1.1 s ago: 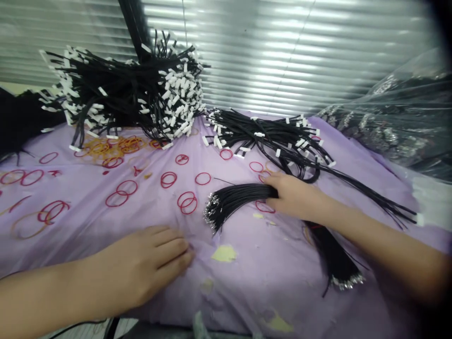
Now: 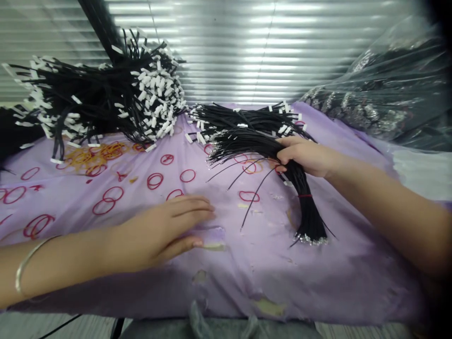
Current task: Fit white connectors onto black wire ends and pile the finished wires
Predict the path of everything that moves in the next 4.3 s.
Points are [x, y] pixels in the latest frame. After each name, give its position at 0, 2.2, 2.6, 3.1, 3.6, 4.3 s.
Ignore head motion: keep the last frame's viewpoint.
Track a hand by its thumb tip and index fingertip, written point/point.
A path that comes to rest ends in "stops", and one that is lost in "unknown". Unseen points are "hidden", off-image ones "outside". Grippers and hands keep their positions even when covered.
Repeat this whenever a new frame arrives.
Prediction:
bundle of black wires with metal tips: [279, 151] [271, 164] [271, 161] [276, 163] [283, 150] [272, 183]
white tissue: hidden [231, 211] [228, 280] [222, 273] [221, 241] [213, 240]
left hand: [201, 244]/[219, 223] [196, 198]/[247, 183] [195, 300]/[224, 241] [187, 278]/[228, 265] [199, 328]/[223, 252] [182, 279]/[201, 254]
right hand: [282, 165]/[276, 156] [267, 172]/[264, 168] [271, 172]/[265, 168] [273, 172]/[265, 166] [288, 161]/[279, 153] [271, 190]/[249, 177]

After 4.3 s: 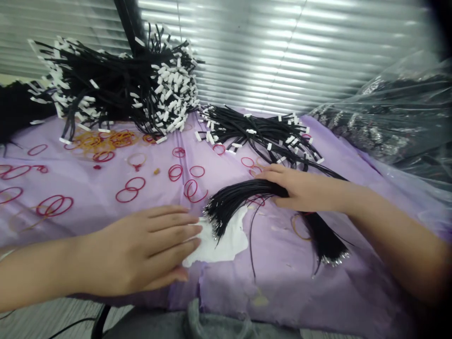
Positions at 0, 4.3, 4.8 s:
white tissue: [216, 237] [206, 233] [206, 233]
long black wire harness with white connectors: [321, 169] [273, 144] [269, 142]
short black wire harness with white connectors: hidden [298, 132] [304, 14]
left hand: [183, 271]/[203, 250] [138, 48]/[147, 46] [128, 35]/[132, 32]
right hand: [275, 196]/[254, 181] [287, 135]/[292, 134] [302, 30]/[313, 28]

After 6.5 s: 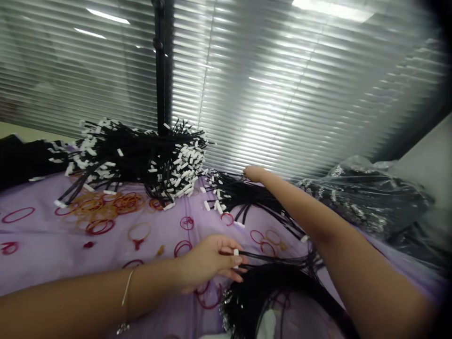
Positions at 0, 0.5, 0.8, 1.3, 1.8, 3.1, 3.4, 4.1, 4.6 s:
long black wire harness with white connectors: [312, 258] [319, 251] [316, 260] [321, 256] [323, 257] [308, 255] stops
left hand: [251, 258]/[243, 254] [251, 258]/[244, 254] [243, 249]/[241, 250] [238, 245]/[240, 246] [238, 261]/[238, 260] [238, 272]/[238, 270] [239, 273]/[239, 270] [236, 276]/[240, 273] [237, 276]/[242, 275]
right hand: [241, 180]/[242, 177] [255, 172]/[256, 169] [250, 218]/[248, 219] [245, 289]/[243, 295] [249, 292]/[238, 292] [252, 277]/[253, 288] [252, 277]/[254, 288] [251, 279]/[256, 290] [249, 279]/[252, 293]

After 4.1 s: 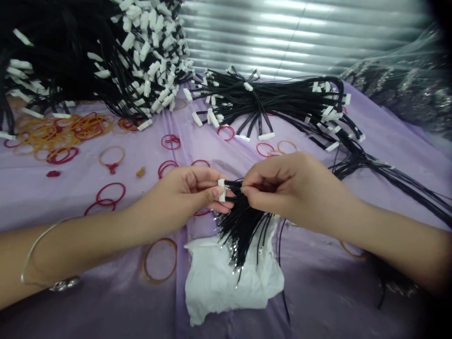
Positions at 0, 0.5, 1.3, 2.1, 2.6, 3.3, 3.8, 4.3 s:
long black wire harness with white connectors: [355, 160] [355, 162] [369, 166] [373, 169] [374, 169] [371, 168] stops
left hand: [229, 193]/[234, 191] [230, 194]/[236, 193] [234, 191]/[233, 193] [220, 171]/[223, 169] [224, 175]/[229, 173] [228, 180]/[232, 182] [228, 183]/[231, 185] [228, 183]/[233, 187]
right hand: [249, 195]/[253, 206] [246, 196]/[249, 209] [238, 190]/[239, 198] [240, 202]/[240, 205] [250, 190]/[254, 198] [249, 186]/[251, 197] [248, 185]/[249, 196] [246, 187]/[248, 198]

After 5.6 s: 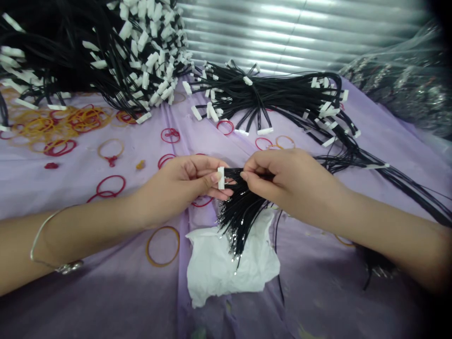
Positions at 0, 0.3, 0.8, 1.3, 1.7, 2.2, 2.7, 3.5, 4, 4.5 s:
long black wire harness with white connectors: [357, 160] [357, 160] [354, 160] [352, 160] [351, 161] [348, 162] [351, 160] [358, 161] [374, 160] [378, 160]
left hand: [229, 177]/[234, 178] [230, 177]/[236, 178] [229, 177]/[233, 174] [228, 177]/[233, 177] [228, 179]/[233, 178] [226, 179]/[233, 179] [228, 180]/[233, 180] [232, 180]/[232, 179] [232, 181]/[230, 180] [226, 171]/[233, 169]
right hand: [246, 177]/[247, 185] [247, 176]/[249, 184] [246, 181]/[249, 190] [247, 187]/[250, 197] [248, 187]/[250, 196] [249, 186]/[254, 195] [249, 188]/[251, 197] [241, 185]/[241, 192] [236, 185]/[237, 195] [253, 190]/[242, 187]

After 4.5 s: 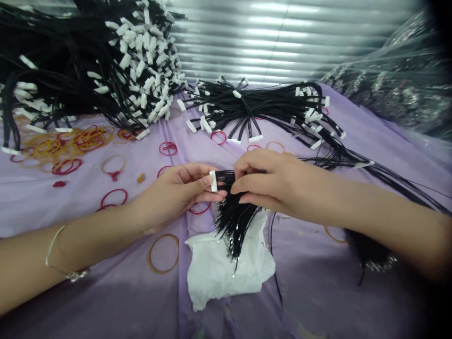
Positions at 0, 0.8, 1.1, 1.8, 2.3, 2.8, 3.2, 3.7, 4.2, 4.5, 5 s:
long black wire harness with white connectors: [346, 161] [339, 162] [338, 162] [345, 162] [338, 164] [339, 163] [339, 163] [336, 165] stops
left hand: [219, 179]/[225, 176] [226, 188]/[223, 186] [224, 185]/[224, 184] [224, 181]/[228, 181] [218, 182]/[224, 184] [225, 193]/[230, 183] [224, 194]/[225, 184] [227, 195]/[224, 186] [220, 182]/[220, 172] [222, 183]/[221, 174] [224, 188]/[223, 180]
right hand: [243, 194]/[234, 192] [239, 182]/[239, 189] [240, 181]/[239, 187] [235, 178]/[233, 179] [243, 203]/[243, 207] [238, 187]/[239, 188] [236, 191]/[239, 194] [231, 195]/[236, 197] [242, 203]/[242, 210] [236, 199]/[234, 206] [237, 187]/[240, 190]

